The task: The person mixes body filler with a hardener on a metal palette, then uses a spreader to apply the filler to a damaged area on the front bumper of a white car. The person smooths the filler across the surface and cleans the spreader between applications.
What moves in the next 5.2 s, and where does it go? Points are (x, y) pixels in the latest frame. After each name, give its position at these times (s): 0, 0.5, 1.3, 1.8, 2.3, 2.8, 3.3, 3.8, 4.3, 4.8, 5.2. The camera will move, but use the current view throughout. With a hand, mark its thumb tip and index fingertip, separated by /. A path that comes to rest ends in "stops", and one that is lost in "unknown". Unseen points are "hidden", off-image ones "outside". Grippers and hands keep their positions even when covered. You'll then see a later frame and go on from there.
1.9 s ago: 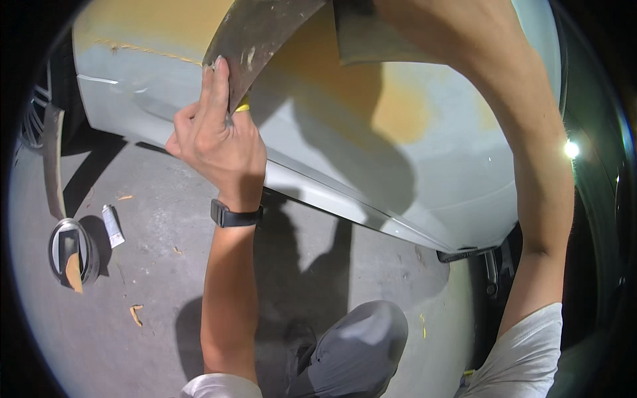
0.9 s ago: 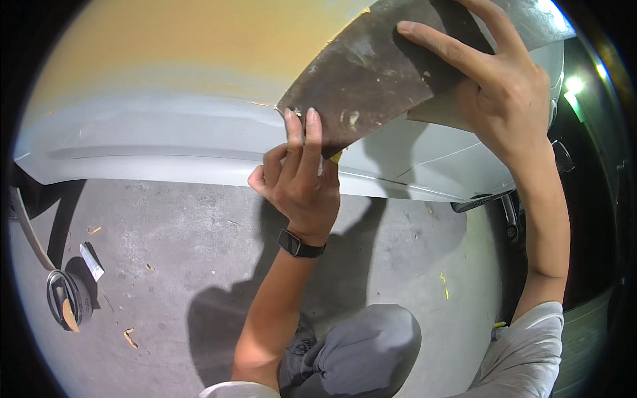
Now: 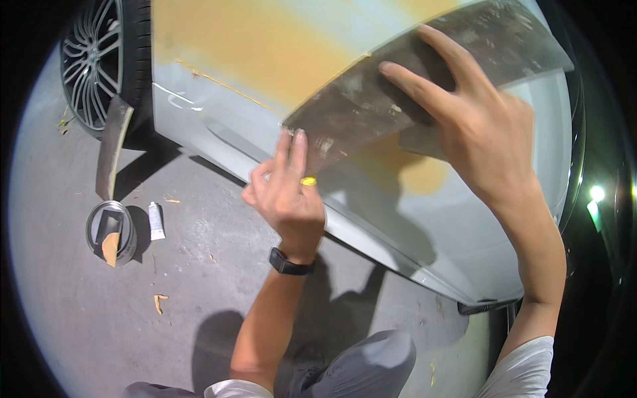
long flexible metal spreader: (398, 88) outside (195, 0) (232, 18) (293, 48) (359, 83) (412, 138) (437, 175) (456, 196) (474, 184) (263, 3)
small metal scraper: (423, 139) outside outside (304, 14) (360, 61) (414, 121) (451, 180) (465, 211) (474, 231) (485, 227) (327, 31)
left hand: (301, 175)/(300, 132) (178, 89)/(173, 50) (181, 83)/(176, 45) (216, 102)/(209, 62) (265, 124)/(258, 87) (314, 163)/(313, 123) (355, 195)/(362, 164) (379, 217)/(392, 192) (389, 235)/(407, 210) (382, 226)/(399, 199) (220, 124)/(217, 77)
right hand: (442, 94)/(395, 67) outside outside outside (354, 4)/outside (423, 69)/(396, 48) (467, 147)/(451, 121) (482, 189)/(472, 167) (486, 212)/(479, 193) (500, 197)/(484, 172) outside

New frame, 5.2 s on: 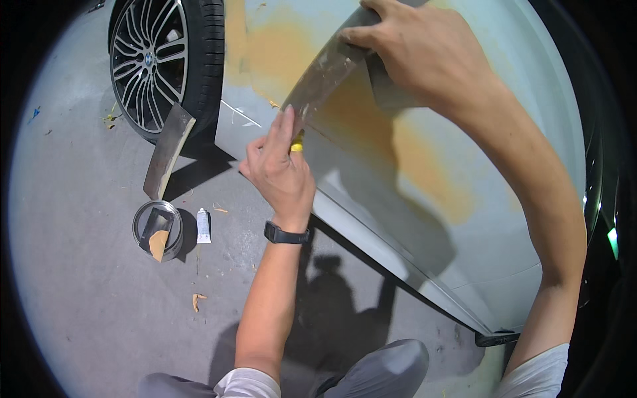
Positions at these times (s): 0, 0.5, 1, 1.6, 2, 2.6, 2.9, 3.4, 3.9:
long flexible metal spreader: (338, 55) (260, 13) (294, 34) (259, 15) (280, 32) (335, 70) (369, 99) (434, 163) (465, 204)
small metal scraper: (390, 90) (318, 16) (349, 51) (327, 14) (348, 37) (396, 88) (424, 121) (470, 193) (486, 232)
left hand: (290, 151)/(292, 111) (236, 97)/(235, 63) (255, 114)/(257, 78) unknown
right hand: (398, 49)/(374, 39) outside (333, 10)/(319, 6) outside outside (390, 40)/(366, 30) (424, 74)/(404, 62) (488, 167)/(469, 144) (498, 216)/(486, 196)

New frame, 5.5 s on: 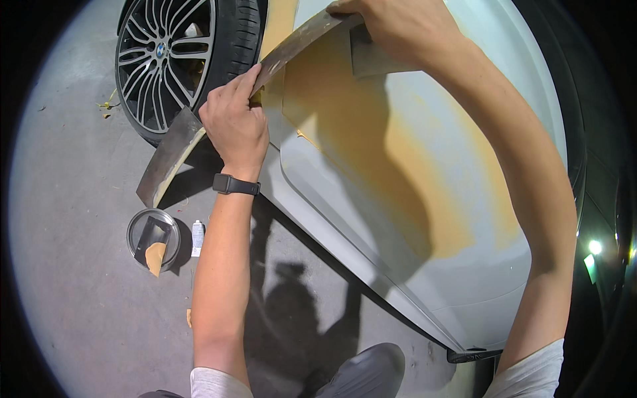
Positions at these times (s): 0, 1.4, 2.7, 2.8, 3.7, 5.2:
long flexible metal spreader: (314, 30) (351, 104) (443, 221) (446, 226) (462, 261) (170, 285)
small metal scraper: (375, 57) (407, 130) (466, 252) (467, 258) (474, 286) (225, 324)
left hand: (245, 103)/(259, 65) (298, 164)/(308, 130) (383, 244)/(396, 226) (387, 249)/(399, 232) (410, 277)/(421, 264) (126, 332)/(153, 320)
right hand: (372, 18)/(355, 13) (414, 85)/(403, 78) (483, 232)/(475, 217) (484, 239)/(478, 223) (484, 275)/(483, 258) (238, 303)/(234, 284)

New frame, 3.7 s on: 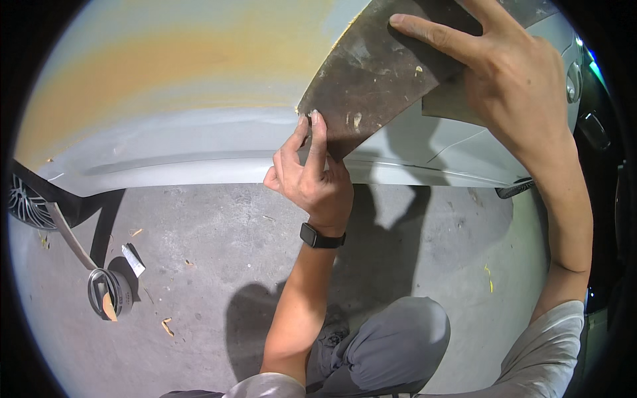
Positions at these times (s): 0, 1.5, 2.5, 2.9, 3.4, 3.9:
long flexible metal spreader: (386, 58) (74, 347) hidden hidden hidden hidden
small metal scraper: (448, 100) (108, 355) (40, 279) hidden hidden hidden
left hand: (325, 142)/(317, 113) (84, 387)/(89, 372) unknown
right hand: (461, 62)/(419, 21) (93, 338)/(97, 318) (33, 272)/(35, 248) unknown

